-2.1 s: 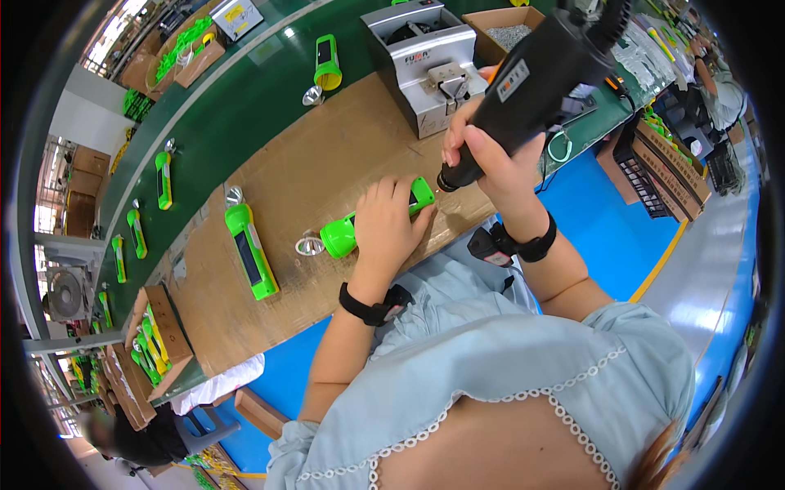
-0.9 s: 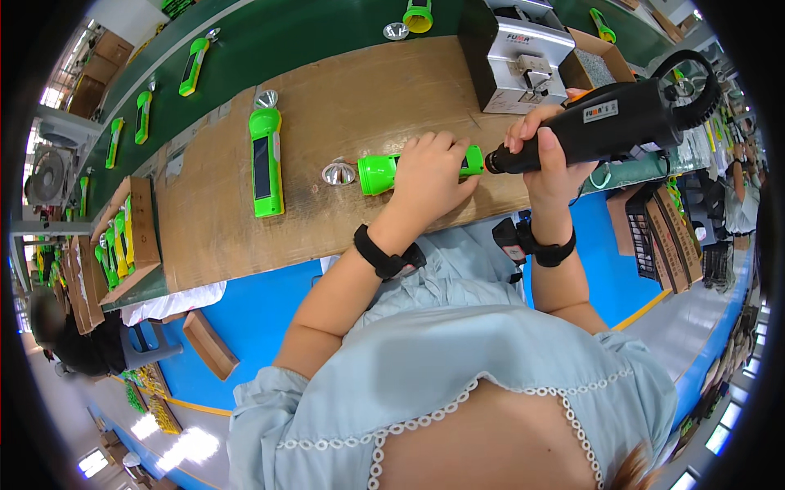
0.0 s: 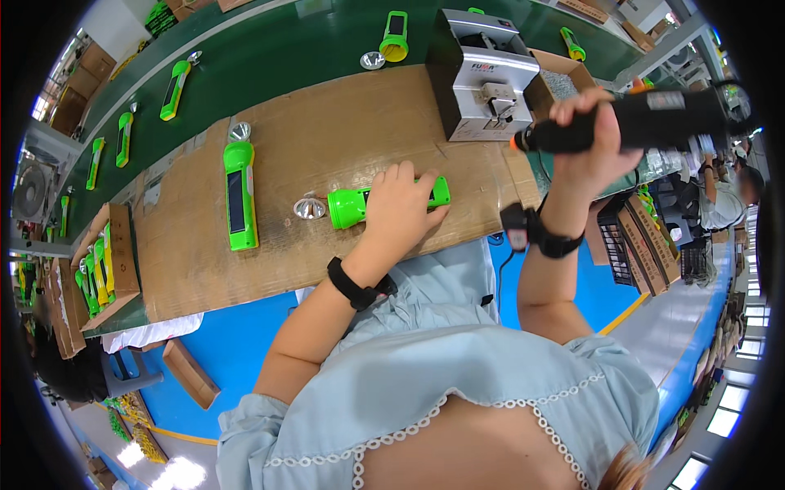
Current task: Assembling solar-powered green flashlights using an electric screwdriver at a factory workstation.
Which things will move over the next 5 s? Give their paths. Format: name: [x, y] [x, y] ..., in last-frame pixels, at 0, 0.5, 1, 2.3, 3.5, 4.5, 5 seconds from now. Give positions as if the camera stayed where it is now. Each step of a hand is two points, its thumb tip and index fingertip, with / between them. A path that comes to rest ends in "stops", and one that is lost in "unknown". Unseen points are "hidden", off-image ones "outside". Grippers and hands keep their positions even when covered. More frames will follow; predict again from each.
black electric screwdriver: [626, 122] [567, 46] [558, 113] [510, 111] [580, 74] [466, 111] [448, 100]
left hand: [441, 210]/[435, 178] [441, 211]/[434, 180] [442, 206]/[432, 179] [444, 206]/[437, 179] [381, 210]/[368, 177] [383, 204]/[374, 169] [378, 206]/[372, 166]
right hand: [600, 109]/[623, 74] [539, 41]/[557, 34] [500, 118]/[530, 79] [473, 111]/[490, 83] [548, 60]/[566, 55] [404, 134]/[420, 94] [373, 148]/[408, 95]

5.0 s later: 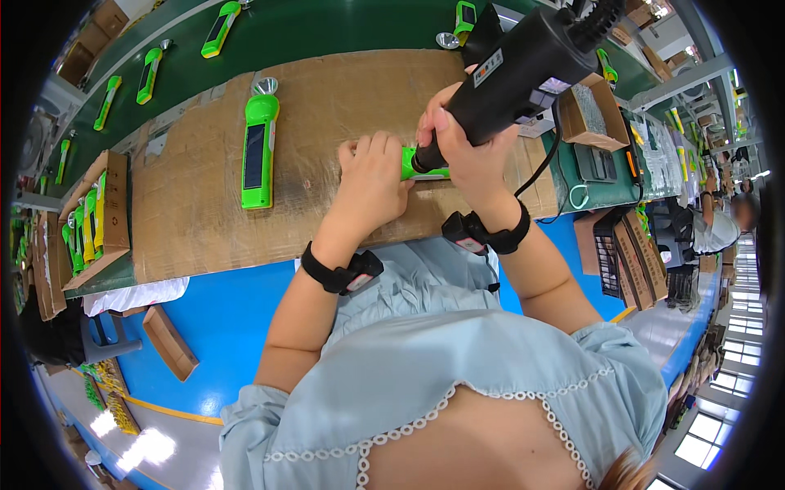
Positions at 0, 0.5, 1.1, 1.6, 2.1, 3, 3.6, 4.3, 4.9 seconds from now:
black electric screwdriver: [505, 86] [566, 100] [622, 67] [600, 71] [553, 92] [505, 73] [496, 66] [597, 156] [647, 110]
green solar flashlight: [415, 163] [419, 163] [432, 166] [431, 168] [422, 172] [418, 166] [418, 162] [409, 41] [443, 10]
left hand: [402, 182]/[402, 139] [401, 182]/[400, 146] [401, 186]/[402, 149] [402, 187]/[401, 151] [398, 189]/[400, 153] [398, 187]/[399, 147] [398, 184]/[400, 143] [413, 81]/[384, 62] [267, 166]/[252, 155]
right hand: [424, 117]/[466, 73] [502, 101]/[528, 60] [599, 50]/[615, 57] [575, 56]/[587, 45] [487, 96]/[514, 63] [438, 94]/[470, 53] [431, 92]/[459, 51] [546, 151]/[586, 131] [612, 85]/[632, 91]

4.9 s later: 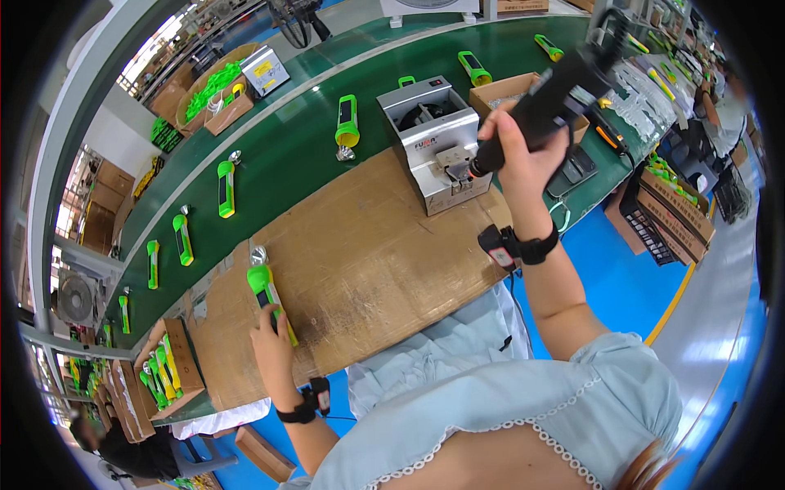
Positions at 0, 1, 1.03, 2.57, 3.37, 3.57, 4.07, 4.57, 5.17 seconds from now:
black electric screwdriver: [543, 108] [503, 207] [502, 210] [504, 104] [480, 187] [465, 181] [433, 173] [466, 184] [499, 99]
green solar flashlight: [270, 303] [379, 293] [379, 294] [379, 290] [380, 293] [382, 292] [381, 290] [379, 289] [369, 297]
left hand: [282, 317]/[270, 310] [433, 277]/[417, 252] [433, 277]/[417, 252] [441, 273]/[421, 254] [434, 279]/[420, 253] [432, 279]/[418, 253] [437, 273]/[418, 253] [439, 272]/[420, 251] [373, 309]/[353, 284]
right hand: [491, 117]/[519, 100] [455, 232]/[471, 169] [456, 236]/[471, 171] [469, 99]/[496, 79] [439, 203]/[448, 147] [426, 203]/[434, 157] [405, 202]/[405, 166] [430, 208]/[434, 155] [463, 111]/[479, 75]

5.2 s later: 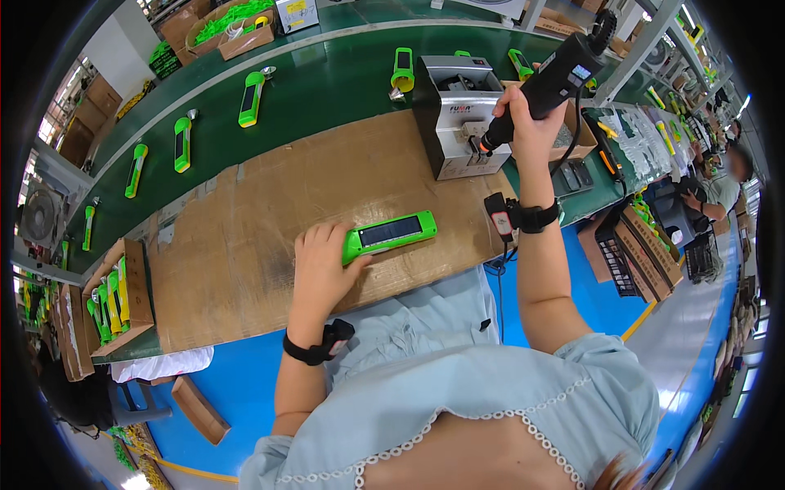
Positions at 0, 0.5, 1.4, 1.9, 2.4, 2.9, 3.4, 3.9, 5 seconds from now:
black electric screwdriver: [543, 89] [559, 113] [513, 164] [445, 169] [430, 160] [476, 184] [554, 100] [533, 78] [437, 131]
green solar flashlight: [374, 238] [384, 235] [384, 230] [380, 233] [381, 231] [411, 239] [397, 231] [394, 231] [389, 234]
left hand: [364, 258]/[351, 226] [371, 255]/[363, 225] [380, 248]/[367, 219] [383, 250]/[369, 220] [374, 252]/[366, 219] [401, 263]/[396, 229] [374, 260]/[369, 224] [373, 259]/[366, 224] [375, 258]/[366, 218]
right hand: [511, 88]/[532, 65] [523, 102]/[555, 77] [449, 180]/[468, 126] [389, 200]/[404, 148] [374, 203]/[383, 156] [418, 219]/[427, 157] [493, 108]/[523, 90] [492, 84]/[515, 75] [372, 175]/[399, 136]

